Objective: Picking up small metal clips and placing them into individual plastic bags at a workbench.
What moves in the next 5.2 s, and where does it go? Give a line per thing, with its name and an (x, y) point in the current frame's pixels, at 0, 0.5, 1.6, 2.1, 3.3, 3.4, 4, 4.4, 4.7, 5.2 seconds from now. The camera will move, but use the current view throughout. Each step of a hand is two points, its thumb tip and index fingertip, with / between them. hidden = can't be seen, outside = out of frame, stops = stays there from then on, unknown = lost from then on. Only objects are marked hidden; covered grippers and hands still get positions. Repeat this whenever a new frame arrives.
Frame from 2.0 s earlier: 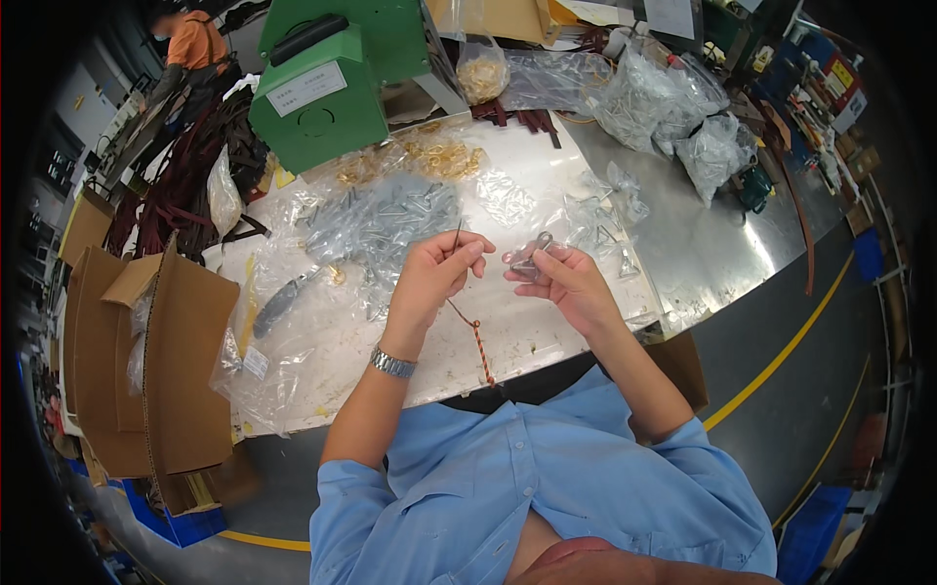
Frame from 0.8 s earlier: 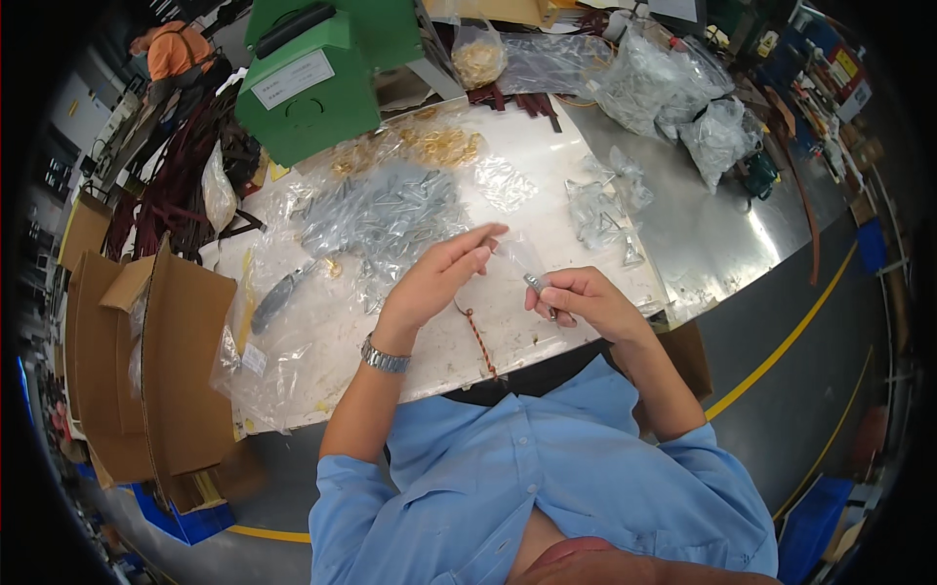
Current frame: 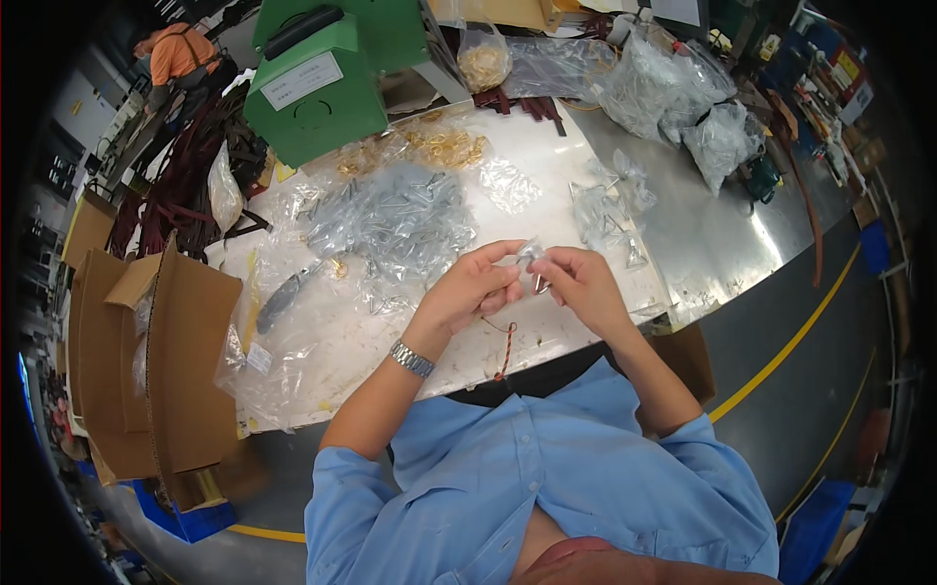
thin metal needle tool on orange cord: (486, 313) (422, 268) (417, 279) (463, 294) (474, 291) (474, 292) (478, 302) (489, 303) stops
metal clip in small clear bag: hidden hidden (475, 260) (514, 265) (519, 279) (520, 280) (551, 243) (530, 260) (538, 257) (538, 249)
left hand: (513, 268)/(530, 255) (414, 206)/(426, 198) (412, 201)/(424, 194) (499, 248)/(499, 253) (509, 263)/(506, 263) (508, 264)/(506, 264) (512, 255)/(510, 249) (520, 255)/(529, 264) (527, 268)/(531, 275) (528, 275)/(531, 269)
right hand: (541, 262)/(535, 276) (489, 233)/(476, 202) (487, 260)/(493, 262) (529, 259)/(521, 266) (521, 288)/(512, 297) (521, 288)/(513, 297) (553, 217)/(531, 222) (548, 238)/(523, 241) (559, 237)/(533, 240) (586, 218)/(555, 220)

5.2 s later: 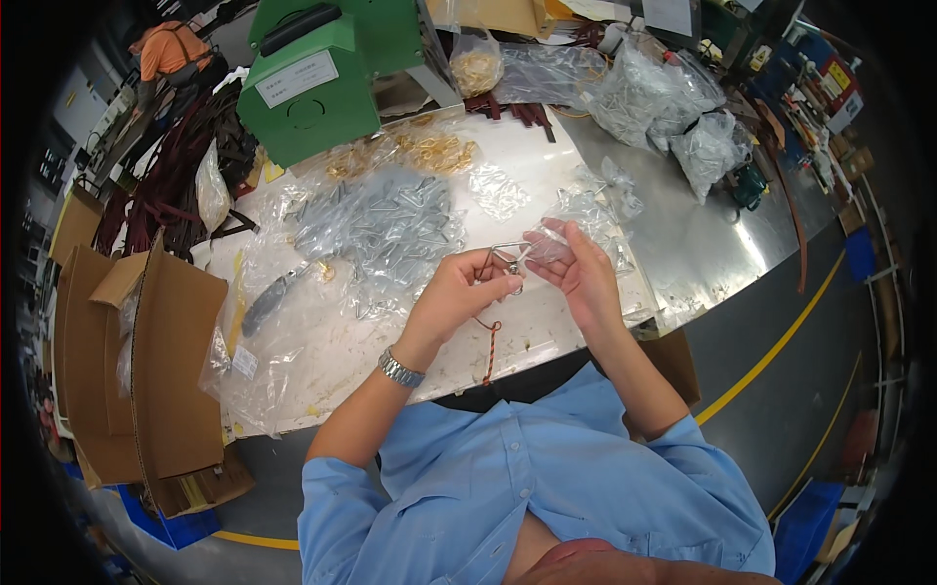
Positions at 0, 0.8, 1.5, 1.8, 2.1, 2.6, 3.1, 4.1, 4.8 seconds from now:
metal clip in small clear bag: (527, 254) (512, 252) (514, 257) (515, 259) (516, 258) (514, 259) (526, 262) (515, 269) (509, 295)
left hand: (517, 280)/(520, 274) (490, 250)/(492, 253) (491, 255)/(493, 260) (494, 257)/(496, 263) (493, 257)/(497, 262) (492, 256)/(494, 258) (505, 262)/(503, 271) (504, 267)/(507, 281) (505, 281)/(493, 287)
right hand: (575, 223)/(544, 225) (557, 234)/(528, 232) (565, 231)/(532, 226) (565, 231)/(531, 229) (567, 229)/(527, 231) (547, 243)/(522, 229) (550, 242)/(532, 222) (524, 262)/(511, 242) (523, 294)/(500, 284)

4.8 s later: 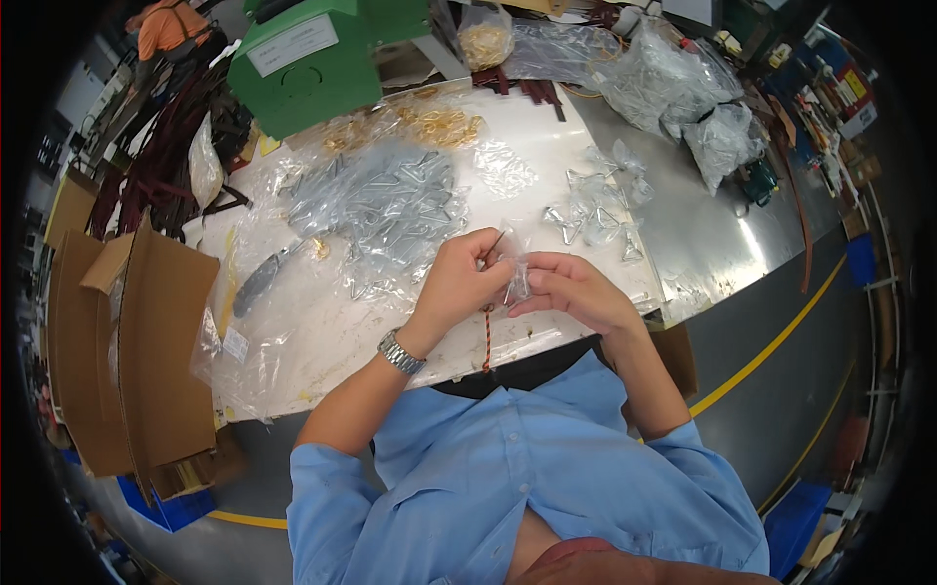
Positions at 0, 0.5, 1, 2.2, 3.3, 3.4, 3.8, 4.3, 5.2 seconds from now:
thin metal needle tool on orange cord: (486, 298) (464, 290) (476, 318) (421, 259) (412, 289) stops
metal clip in small clear bag: (514, 278) (511, 265) (540, 282) hidden hidden hidden hidden hidden (561, 173)
left hand: (510, 263)/(498, 269) (489, 249)/(491, 237) (512, 282)/(536, 267) (432, 193)/(447, 191) (438, 242)/(428, 244) (436, 242)/(427, 243) (435, 239)/(426, 240) (439, 249)/(430, 245) (436, 255)/(434, 246)
right hand: (529, 278)/(505, 266) (522, 274)/(510, 282) (547, 289)/(537, 303) (516, 193)/(517, 182) (431, 169)/(436, 151) (422, 175)/(431, 155) (406, 183)/(417, 160) (395, 195)/(393, 177) (451, 208)/(435, 187)

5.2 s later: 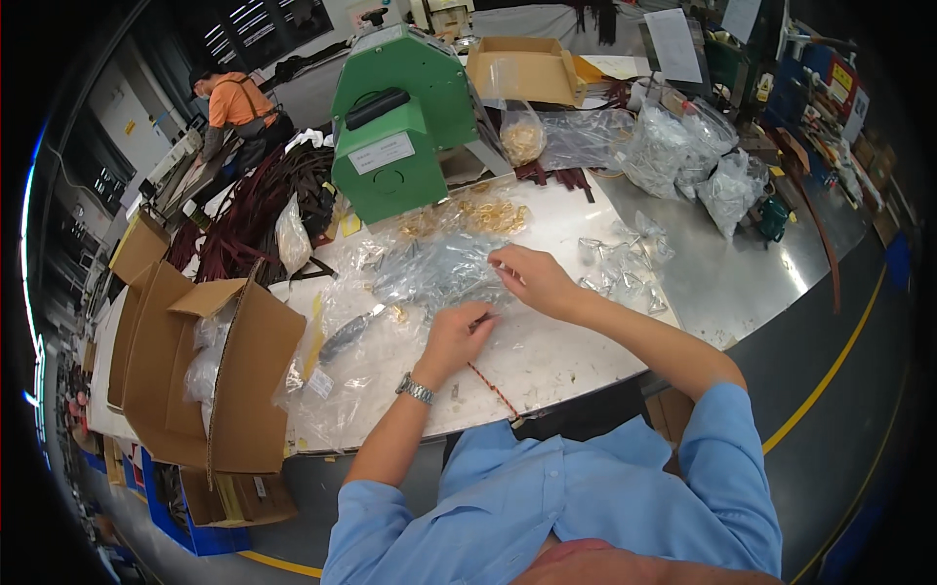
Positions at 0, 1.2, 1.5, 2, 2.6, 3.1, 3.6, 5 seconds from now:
thin metal needle tool on orange cord: (471, 354) (487, 329) (513, 327) (522, 329) (536, 338) stops
metal clip in small clear bag: (489, 268) (533, 278) (559, 309) (571, 304) (575, 306) (577, 308) (586, 305) (562, 332)
left hand: (494, 321)/(493, 314) (514, 268)/(509, 242) (552, 299)/(549, 292) (541, 289)/(544, 294) (563, 302)/(571, 308) (567, 311)/(563, 321) (572, 315)/(574, 319) (566, 323)/(567, 325)
right hand: (505, 283)/(492, 266) (557, 276)/(548, 263) (573, 309)/(568, 295) (588, 290)/(574, 297) (591, 278)/(587, 286) (593, 297)/(583, 295) (615, 290)/(592, 284) (575, 331)/(561, 343)

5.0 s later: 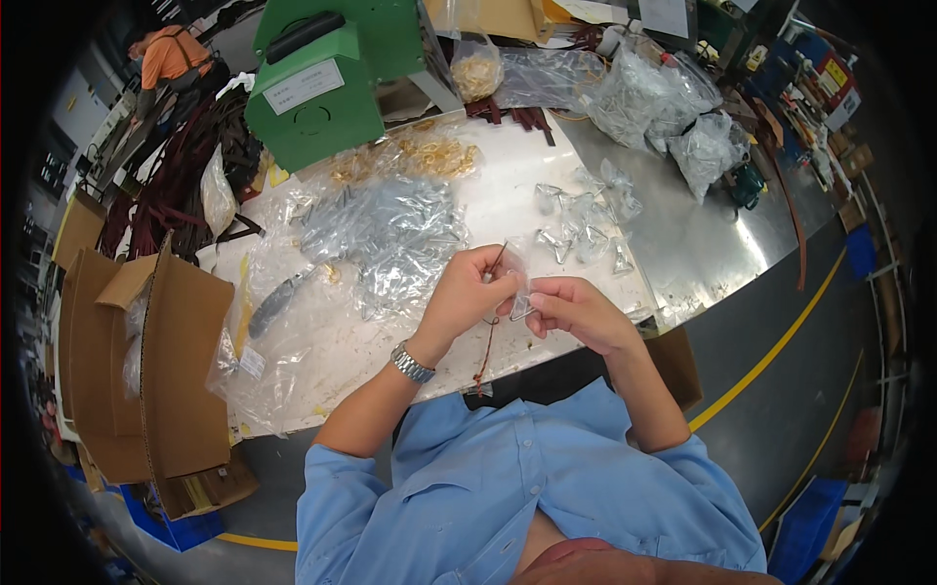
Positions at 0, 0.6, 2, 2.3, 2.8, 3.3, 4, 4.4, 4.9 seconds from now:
thin metal needle tool on orange cord: (490, 304) (488, 319) (393, 259) (391, 264) (406, 286) (446, 286) (454, 298) (465, 302) (483, 308)
metal clip in small clear bag: (518, 292) (541, 302) hidden hidden hidden hidden hidden hidden hidden
metal clip in small clear bag: hidden hidden hidden hidden (466, 232) (506, 260) (519, 260) (524, 259) (532, 252)
left hand: (523, 283)/(524, 284) (514, 289)/(535, 264) (374, 191)/(388, 185) (373, 193)/(387, 186) (423, 201)/(409, 180) (479, 244)/(477, 240) (494, 252)/(494, 257) (496, 248)/(503, 253) (519, 266)/(528, 268)
right hand: (533, 293)/(517, 306) (556, 320)/(544, 331) (450, 239)/(459, 221) (438, 214)/(454, 201) (481, 237)/(482, 221) (517, 257)/(512, 247) (531, 257)/(523, 250) (549, 238)/(542, 237) (546, 222)/(538, 218)

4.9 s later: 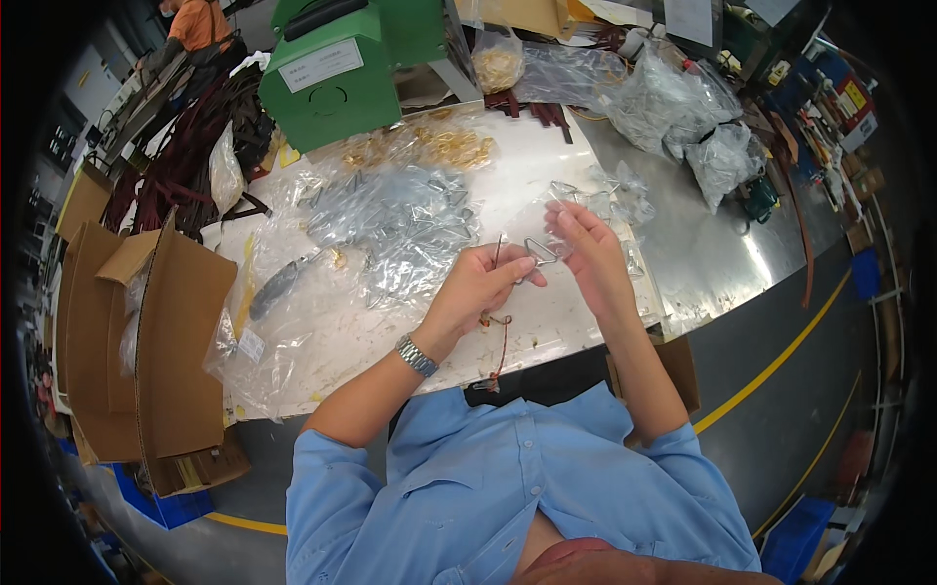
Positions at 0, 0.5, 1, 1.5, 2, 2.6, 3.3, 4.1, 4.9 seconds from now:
thin metal needle tool on orange cord: (489, 303) (484, 304) (473, 291) (478, 309) (481, 302) (481, 299) (469, 301) (480, 330) (482, 310)
metal clip in small clear bag: (542, 249) (528, 254) (533, 247) (537, 259) (531, 256) (518, 289) (517, 292) (535, 296) (547, 265)
left hand: (528, 262)/(537, 265) (531, 264)/(532, 273) (510, 242)/(521, 243) (513, 254)/(503, 267) (521, 263)/(520, 276) (521, 276)/(520, 276) (502, 271)/(511, 261) (518, 302)/(545, 279) (519, 269)/(536, 259)
right hand: (559, 219)/(551, 215) (560, 234)/(533, 238) (579, 232)/(550, 236) (558, 249)/(536, 248) (548, 247)/(524, 249) (527, 281)/(504, 291) (524, 303)/(518, 314) (541, 304)/(535, 321) (550, 268)/(541, 286)

